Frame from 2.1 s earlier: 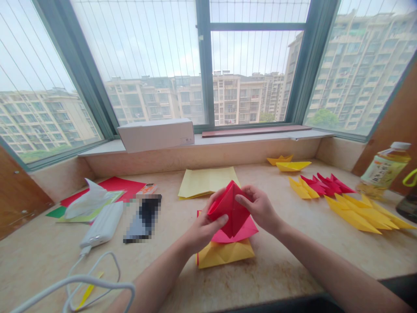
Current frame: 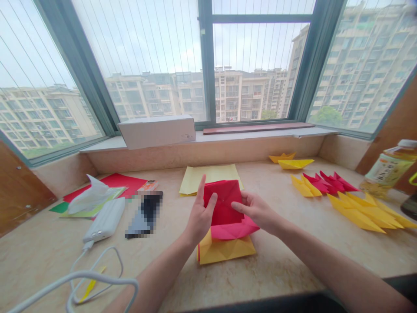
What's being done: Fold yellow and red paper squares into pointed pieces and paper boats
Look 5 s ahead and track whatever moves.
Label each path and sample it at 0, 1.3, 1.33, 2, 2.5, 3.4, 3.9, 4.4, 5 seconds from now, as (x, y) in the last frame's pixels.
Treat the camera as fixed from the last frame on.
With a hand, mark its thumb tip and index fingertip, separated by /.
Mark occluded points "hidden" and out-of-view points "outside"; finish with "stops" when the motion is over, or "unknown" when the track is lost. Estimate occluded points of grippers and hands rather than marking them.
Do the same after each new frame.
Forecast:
red folded paper boat: (223, 202) (224, 200) (224, 200) (222, 189) (221, 191) (225, 192) (231, 198) (229, 201) (230, 203)
left hand: (216, 194)/(208, 177) (226, 201)/(222, 186) (225, 201)/(220, 184) (228, 212)/(227, 186) (209, 187)/(215, 184) (211, 191)/(215, 184) (218, 196)/(224, 188) (234, 214)/(233, 200) (228, 202)/(231, 208)
right hand: (233, 204)/(224, 197) (231, 204)/(227, 197) (231, 204)/(226, 198) (244, 206)/(232, 201) (239, 210)/(228, 200) (240, 211)/(233, 197) (250, 204)/(241, 203) (241, 196)/(240, 199) (239, 195)/(237, 204)

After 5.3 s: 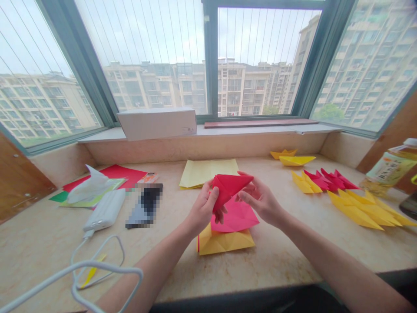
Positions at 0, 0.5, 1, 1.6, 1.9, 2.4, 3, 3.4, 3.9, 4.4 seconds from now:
red folded paper boat: (228, 188) (230, 196) (233, 196) (234, 189) (230, 201) (228, 201) (236, 213) (236, 213) (234, 198) (234, 188)
left hand: (219, 187)/(222, 184) (234, 206)/(227, 183) (229, 205)/(226, 182) (225, 199)/(226, 176) (234, 201)/(234, 193) (234, 203)/(235, 202) (237, 206)/(238, 206) (238, 208)/(231, 207) (225, 193)/(219, 193) (215, 190)/(209, 190)
right hand: (240, 194)/(237, 175) (233, 201)/(228, 182) (239, 200)/(233, 179) (248, 188)/(242, 189) (246, 199)/(233, 198) (233, 198)/(227, 192) (232, 199)/(231, 204) (235, 193)/(235, 199) (262, 174)/(257, 180) (264, 178)/(255, 171)

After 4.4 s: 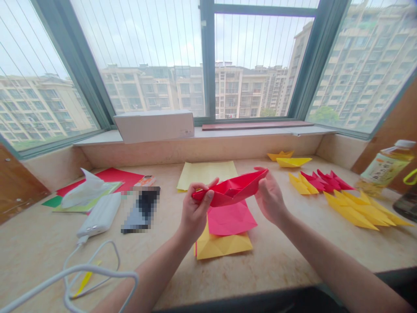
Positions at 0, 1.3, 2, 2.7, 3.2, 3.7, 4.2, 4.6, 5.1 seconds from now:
red folded paper boat: (231, 190) (228, 214) (235, 201) (227, 194) (227, 211) (226, 215) (234, 203) (232, 199) (228, 210)
left hand: (212, 193)/(206, 193) (230, 206)/(225, 223) (235, 209)/(239, 206) (236, 214)/(226, 192) (225, 201)/(226, 206) (221, 207)/(229, 211) (243, 223)/(236, 190) (237, 214)/(240, 204) (240, 216)/(238, 216)
right hand: (260, 180)/(252, 173) (237, 204)/(232, 202) (236, 195)/(235, 193) (235, 198)/(229, 183) (236, 203)/(230, 201) (230, 200)/(226, 197) (231, 208)/(226, 185) (235, 203)/(231, 199) (234, 199)/(234, 202)

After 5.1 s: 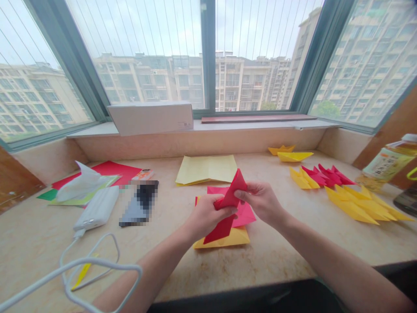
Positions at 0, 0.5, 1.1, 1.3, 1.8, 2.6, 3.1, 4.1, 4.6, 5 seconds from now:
red folded paper boat: (228, 204) (228, 203) (236, 192) (235, 193) (239, 190) (235, 191) (231, 188) (236, 194) stops
left hand: (240, 210)/(238, 211) (240, 206)/(240, 211) (245, 215)/(241, 221) (243, 218)/(238, 224) (234, 209)/(232, 221) (236, 205)/(237, 214) (235, 201)/(235, 212) (239, 209)/(234, 225) (236, 203)/(233, 215) (231, 202)/(231, 211)
right hand: (234, 193)/(234, 197) (243, 182)/(237, 194) (242, 182)/(235, 193) (247, 177)/(236, 185) (259, 166)/(247, 171) (244, 178)/(234, 186) (232, 194)/(227, 201) (250, 177)/(240, 188) (240, 186)/(237, 186) (241, 183)/(239, 185)

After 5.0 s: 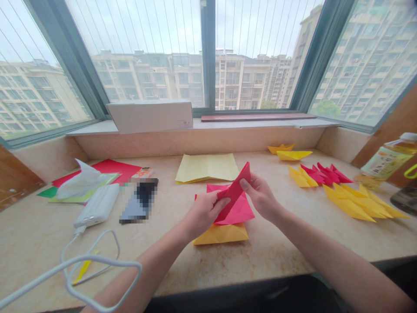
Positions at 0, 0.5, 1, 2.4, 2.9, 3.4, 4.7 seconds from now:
red folded paper boat: (233, 192) (234, 189) (232, 189) (223, 195) (218, 184) (223, 183) (215, 174)
left hand: (230, 199)/(230, 209) (231, 200)/(233, 199) (229, 198)/(224, 211) (226, 206)/(222, 207) (216, 183)/(213, 179) (229, 193)/(225, 183) (208, 175)/(210, 174)
right hand: (240, 180)/(238, 183) (244, 182)/(240, 183) (242, 183)/(237, 188) (229, 205)/(223, 204) (232, 191)/(231, 191) (232, 192)/(234, 198) (229, 194)/(225, 191)

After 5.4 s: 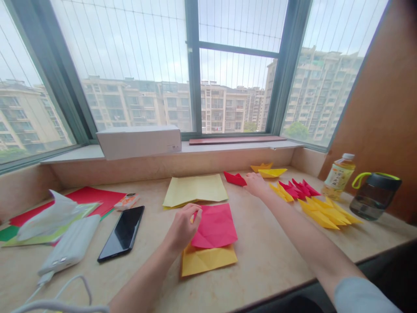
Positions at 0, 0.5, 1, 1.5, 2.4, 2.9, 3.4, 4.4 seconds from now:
red folded paper boat: (235, 179) (238, 174) hidden hidden (238, 171) stops
pale yellow paper square: (195, 190) (195, 190) (195, 190) (195, 190) (193, 190) (192, 193) (180, 219) (202, 243)
left hand: (201, 211)/(205, 215) (204, 217)/(208, 221) (207, 220)/(211, 225) (208, 220)/(212, 227) unknown
right hand: (244, 185)/(244, 181) (245, 175)/(245, 171) unknown

